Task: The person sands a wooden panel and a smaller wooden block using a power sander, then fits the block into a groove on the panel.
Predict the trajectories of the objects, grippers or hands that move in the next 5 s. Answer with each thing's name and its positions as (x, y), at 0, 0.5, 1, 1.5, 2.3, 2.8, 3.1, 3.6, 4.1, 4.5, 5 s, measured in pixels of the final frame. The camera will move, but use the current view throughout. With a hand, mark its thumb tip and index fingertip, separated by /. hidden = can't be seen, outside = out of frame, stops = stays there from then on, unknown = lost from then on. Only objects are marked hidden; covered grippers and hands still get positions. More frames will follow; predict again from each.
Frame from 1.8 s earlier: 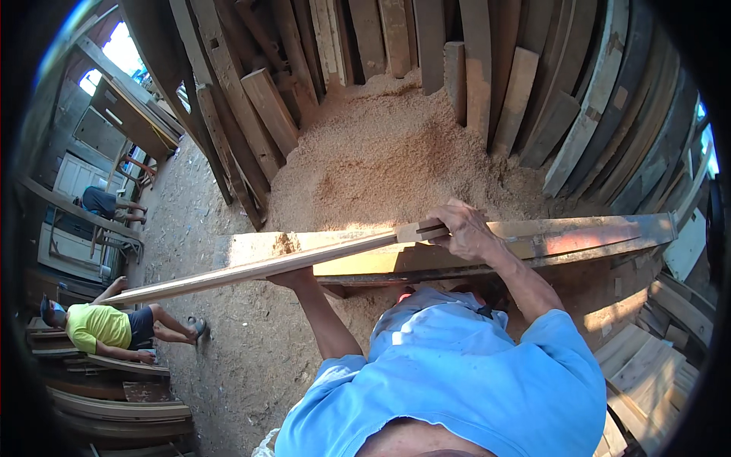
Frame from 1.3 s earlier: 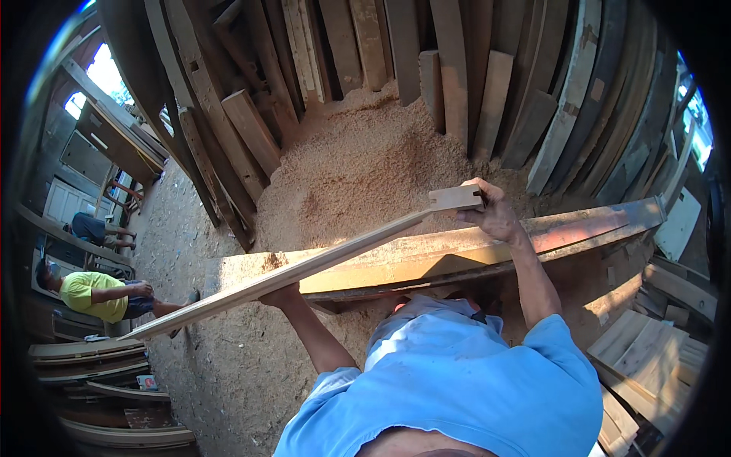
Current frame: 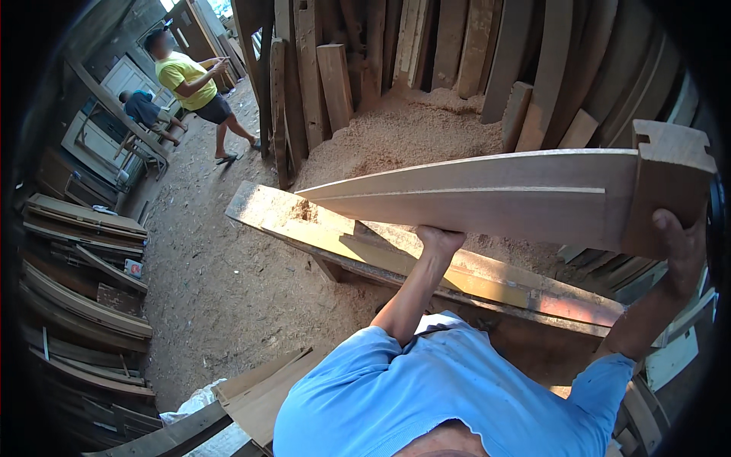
long beveled wooden panel: (468, 200) (452, 155) (492, 190) (533, 252) (537, 261) (564, 275) (531, 223) (385, 132) (351, 117) (344, 118) (263, 96)
small grooved wooden block: (665, 189) (609, 73) (621, 78) (635, 232) (635, 253) (648, 211) (637, 227) (553, 169) (480, 176) (451, 172) (392, 59)
left hand: (424, 205)/(439, 189) (424, 213)/(445, 214) (546, 164)/(526, 84) (537, 267)/(543, 199) (521, 271)/(535, 201) (566, 271)/(565, 225) (457, 221)/(424, 131) (223, 114)/(212, 60) (187, 92)/(192, 44) (271, 148)/(253, 114) (266, 180)/(258, 156)
right hand: (660, 214)/(673, 174) (617, 105)/(622, 35) (629, 144)/(647, 67) (623, 292)/(650, 215) (628, 291)/(647, 244) (639, 287)/(669, 200) (629, 271)/(646, 208) (521, 197)/(537, 163) (449, 196)/(452, 186) (431, 188)/(436, 171) (380, 81)/(404, 36)

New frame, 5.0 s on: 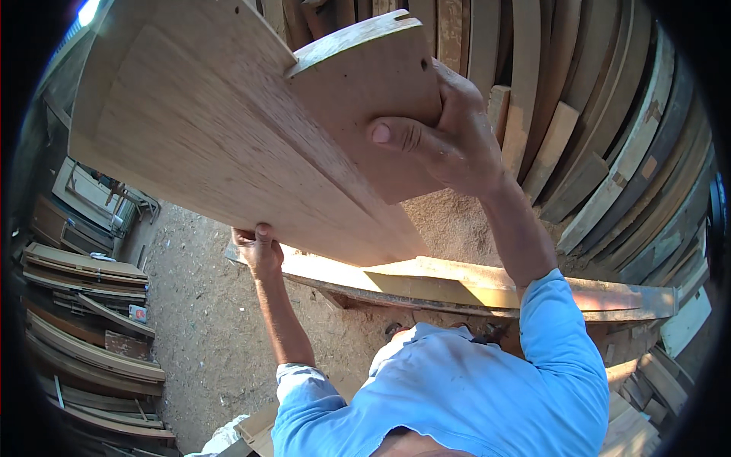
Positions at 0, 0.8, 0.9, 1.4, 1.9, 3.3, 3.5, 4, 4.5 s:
long beveled wooden panel: (246, 154) (248, 208) (248, 204) (259, 211) (247, 214) (241, 192) (244, 217) (246, 237) (261, 284)
small grooved wooden block: (371, 109) (403, 227) (407, 226) (433, 249) (403, 233) (349, 180) (397, 230) (430, 247) (426, 241)
left hand: (261, 232)/(248, 207) (251, 252)/(249, 231) (250, 250)/(247, 228) (249, 247)/(246, 223) (243, 253)/(241, 226) (262, 247)/(258, 221) (247, 258)/(245, 233) (240, 269)/(241, 245) (253, 300)/(252, 276)
right hand: (364, 138)/(380, 78) (407, 245)/(414, 214) (412, 250)/(416, 221) (438, 262)/(441, 245) (408, 254)/(411, 226) (356, 221)/(363, 157) (407, 250)/(406, 219) (437, 259)/(439, 244) (431, 255)/(431, 240)

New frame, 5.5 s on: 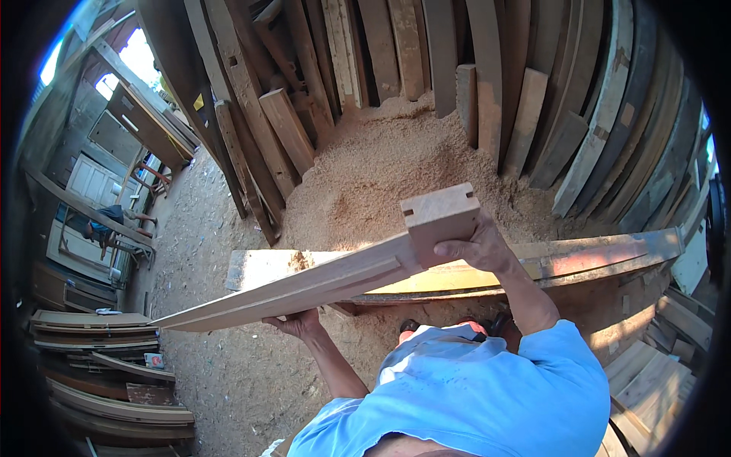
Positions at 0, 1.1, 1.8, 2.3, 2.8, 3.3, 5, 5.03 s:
long beveled wooden panel: (303, 291) (389, 225) (387, 220) (386, 233) (372, 234) (354, 255) (257, 247) (253, 246)
small grooved wooden block: (441, 223) (535, 152) (462, 135) (497, 204) (482, 202) (311, 155) (429, 144) (422, 147)
left hand: (262, 317)/(270, 288) (350, 259)/(367, 240) (393, 199)/(319, 158) (371, 239)/(291, 211) (418, 255)/(338, 216) (321, 234)/(250, 212) (171, 307)/(156, 265) (168, 309)/(154, 266)
right hand: (435, 251)/(434, 209) (527, 176)/(527, 112) (480, 190)/(482, 107) (516, 245)/(529, 192) (505, 257)/(511, 178) (372, 213)/(349, 101) (416, 184)/(411, 145) (409, 187)/(405, 150)

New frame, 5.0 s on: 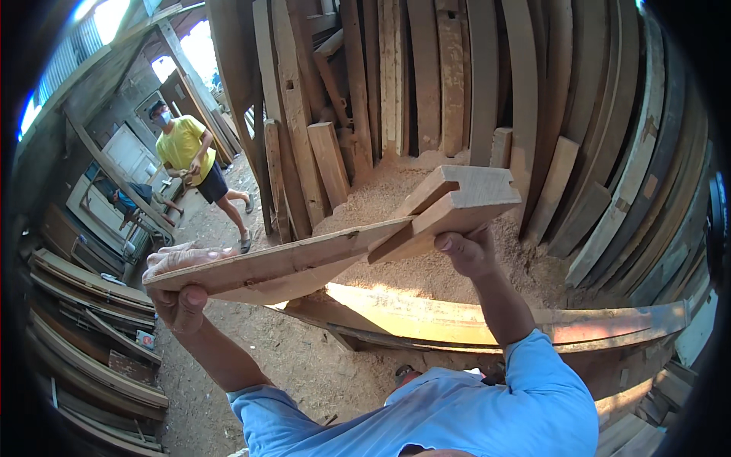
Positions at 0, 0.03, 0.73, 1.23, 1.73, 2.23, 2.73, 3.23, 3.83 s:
long beveled wooden panel: (291, 268) (288, 267) (257, 251) (259, 226) (310, 218) (350, 279) (303, 259) (329, 278) (312, 307)
small grooved wooden block: (451, 209) (444, 211) (357, 234) (396, 213) (462, 212) (456, 264) (416, 287) (429, 276) (382, 172)
left hand: (203, 298)/(195, 259) (199, 299)/(192, 260) (221, 287)/(189, 266) (228, 287)/(211, 261) (245, 266)/(230, 230) (363, 136)/(274, 163) (178, 128)/(201, 173) (218, 130)/(233, 156) (201, 104)/(218, 133)
right hand: (434, 242)/(436, 207) (427, 244)/(430, 211) (341, 264)/(338, 245) (373, 254)/(379, 211) (444, 253)/(460, 189) (442, 308)/(456, 242) (414, 312)/(425, 282) (421, 313)/(437, 261) (378, 228)/(402, 118)

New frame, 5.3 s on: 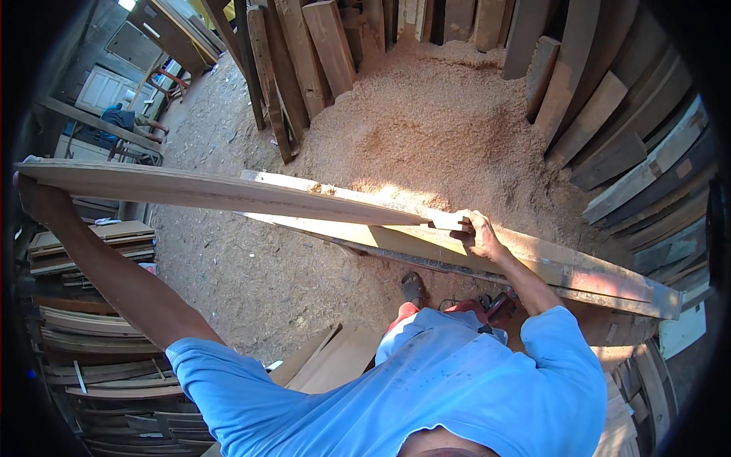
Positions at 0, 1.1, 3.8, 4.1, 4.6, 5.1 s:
long beveled wooden panel: (228, 192) (260, 206) (423, 132) (455, 294) (364, 210) (254, 365)
small grooved wooden block: (447, 223) hidden (505, 245) (507, 259) (500, 279) (500, 279)
right hand: (465, 210)/(460, 214) (547, 210)/outside (496, 241)/(503, 223) (499, 256)/(503, 230) (431, 257)/(428, 241) (353, 369)/(345, 369)

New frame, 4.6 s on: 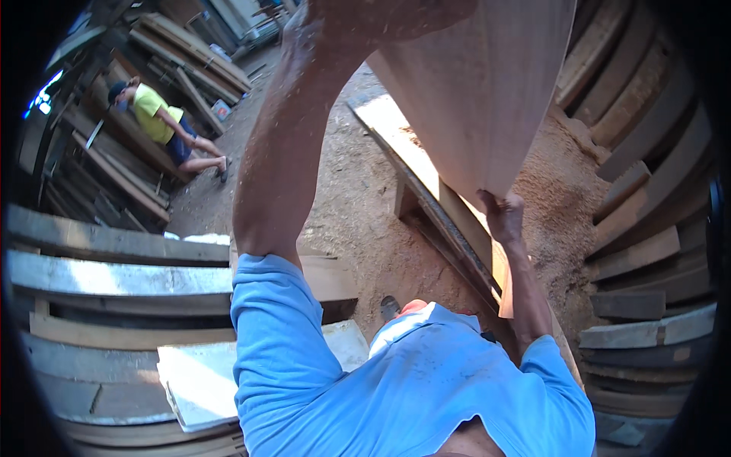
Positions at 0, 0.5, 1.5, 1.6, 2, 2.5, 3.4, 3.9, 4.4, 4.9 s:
long beveled wooden panel: (480, 91) (278, 191) (320, 354) (319, 355) (305, 348) (298, 349) stops
small grooved wooden block: (503, 280) (503, 280) (503, 280) (503, 280) (503, 280) (503, 280) (503, 280) (517, 289) (435, 241) (308, 248)
plain light wooden panel: (323, 279) (323, 279) (323, 279) (323, 279) (323, 279) (323, 279) (302, 266) (323, 251) (322, 249) (311, 244)
right hand: (477, 195)/(482, 184) (360, 233)/(355, 227) (327, 323)/(324, 316) (343, 314)/(340, 307) (405, 276)/(410, 271) (410, 264)/(416, 266) (431, 267)/(440, 260) (512, 293)/(535, 283) (439, 250)/(452, 243) (313, 255)/(331, 251)

